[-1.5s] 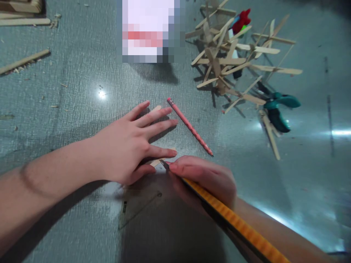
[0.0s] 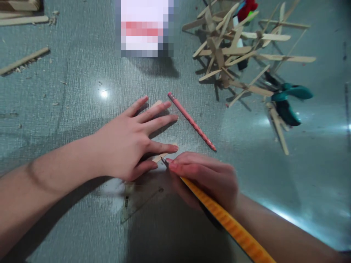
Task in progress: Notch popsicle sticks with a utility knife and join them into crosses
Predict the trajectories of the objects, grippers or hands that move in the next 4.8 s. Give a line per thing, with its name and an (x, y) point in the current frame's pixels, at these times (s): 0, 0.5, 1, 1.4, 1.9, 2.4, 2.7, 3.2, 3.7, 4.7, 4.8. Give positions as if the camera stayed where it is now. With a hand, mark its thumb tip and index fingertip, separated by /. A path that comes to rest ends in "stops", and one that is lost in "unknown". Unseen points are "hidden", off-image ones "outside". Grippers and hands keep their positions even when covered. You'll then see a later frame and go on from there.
yellow and black utility knife: (214, 210) (238, 202) (241, 193) (229, 201) (224, 205) (244, 201) (254, 196) (255, 203) (256, 199) (227, 208) (225, 209)
wooden popsicle stick: (158, 159) (159, 159) (160, 157) (161, 158) (161, 160) (162, 158) (164, 158) (165, 157) (162, 163) stops
left hand: (155, 164)/(177, 151) (165, 171)/(171, 148) (158, 147)/(158, 157) (158, 147)/(158, 158) (159, 147)/(156, 158) (161, 151)/(157, 156) (162, 152)/(158, 155) (159, 151)/(159, 156) (158, 158)/(156, 162) (159, 154)/(155, 159) (158, 153)/(155, 159)
right hand: (171, 175)/(170, 180) (183, 170)/(181, 170) (188, 167)/(183, 165) (178, 174)/(174, 171) (177, 176)/(172, 173) (189, 171)/(187, 171) (193, 165)/(193, 165) (186, 169)/(186, 169) (189, 170)/(186, 169) (175, 174)/(168, 175) (174, 178)/(167, 177)

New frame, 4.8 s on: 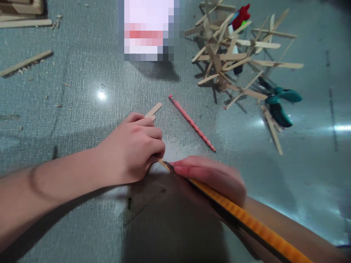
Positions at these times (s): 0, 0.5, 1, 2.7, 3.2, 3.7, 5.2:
yellow and black utility knife: (230, 208) (222, 211) (212, 213) (213, 246) (204, 242) (179, 228) (274, 238)
wooden popsicle stick: (162, 163) (162, 163) (163, 163) (180, 220) (177, 220) (183, 191) (179, 169)
right hand: (178, 179)/(171, 177) (176, 180)/(169, 176) (180, 184)/(165, 181) (185, 217)/(188, 230) (177, 213)/(181, 228) (182, 225)/(180, 238) (207, 201)/(207, 202)

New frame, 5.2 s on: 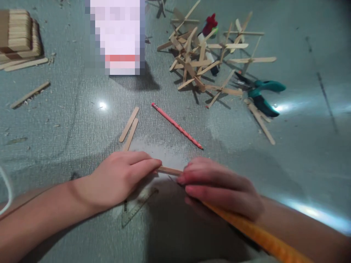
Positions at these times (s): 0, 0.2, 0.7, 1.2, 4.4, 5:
yellow and black utility knife: (236, 223) (238, 193) (231, 194) (224, 198) (176, 218) (233, 213)
wooden popsicle stick: (163, 170) (159, 170) (158, 164) (157, 164) (170, 205) (161, 171)
left hand: (154, 174)/(160, 168) (154, 170)/(157, 167) (153, 166)/(158, 164) (151, 160)/(155, 166) unknown
right hand: (186, 197)/(184, 197) (180, 176)/(175, 176) (170, 176)/(167, 176) (168, 174)/(164, 177) (180, 229)/(171, 213) (185, 191)/(182, 197)

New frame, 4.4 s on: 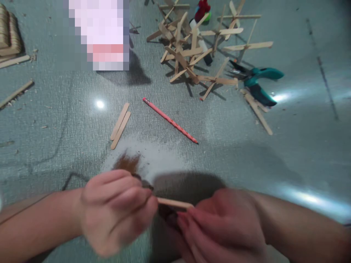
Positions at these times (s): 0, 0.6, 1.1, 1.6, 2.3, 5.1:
yellow and black utility knife: (170, 215) (223, 209) (218, 194) (218, 201) (219, 209) (166, 210)
wooden popsicle stick: (165, 202) (153, 169) (152, 169) (154, 169) (153, 169) (164, 200)
right hand: (174, 226)/(165, 210) (176, 189)/(174, 194) (165, 181)/(163, 181) unknown

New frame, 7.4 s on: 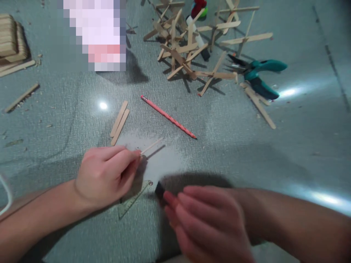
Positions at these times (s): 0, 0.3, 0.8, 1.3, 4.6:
yellow and black utility knife: (161, 193) (234, 208) (233, 177) (211, 180) (189, 201)
wooden popsicle stick: (145, 150) (146, 151) (140, 165) (142, 160) (150, 159)
left hand: (139, 161)/(138, 166) (139, 162)/(144, 156) (141, 166)/(153, 152) (141, 169)/(156, 143) (144, 170)/(138, 183)
right hand: (166, 205)/(178, 224) (179, 175)/(176, 178) (177, 161)/(169, 161) (157, 165)/(151, 168) (164, 179)/(158, 179)

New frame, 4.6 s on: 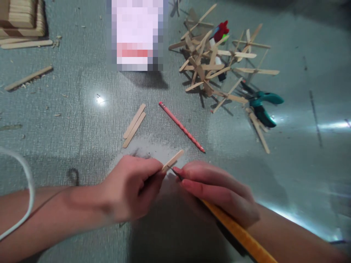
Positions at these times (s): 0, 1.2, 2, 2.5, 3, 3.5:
yellow and black utility knife: (222, 219) (245, 220) (276, 195) (262, 217) (267, 219) (266, 211)
wooden popsicle stick: (167, 166) (163, 151) (167, 158) (165, 155) (172, 165) (158, 160)
left hand: (160, 177)/(153, 191) (163, 160)/(153, 177) (162, 164)/(162, 167) (165, 159)/(169, 157) (170, 175)/(176, 170) (163, 162)/(169, 159)
right hand: (186, 190)/(184, 190) (190, 179)/(191, 184) (218, 163)/(226, 161) (197, 179)/(196, 179) (203, 185)/(198, 182) (196, 178)/(197, 177)

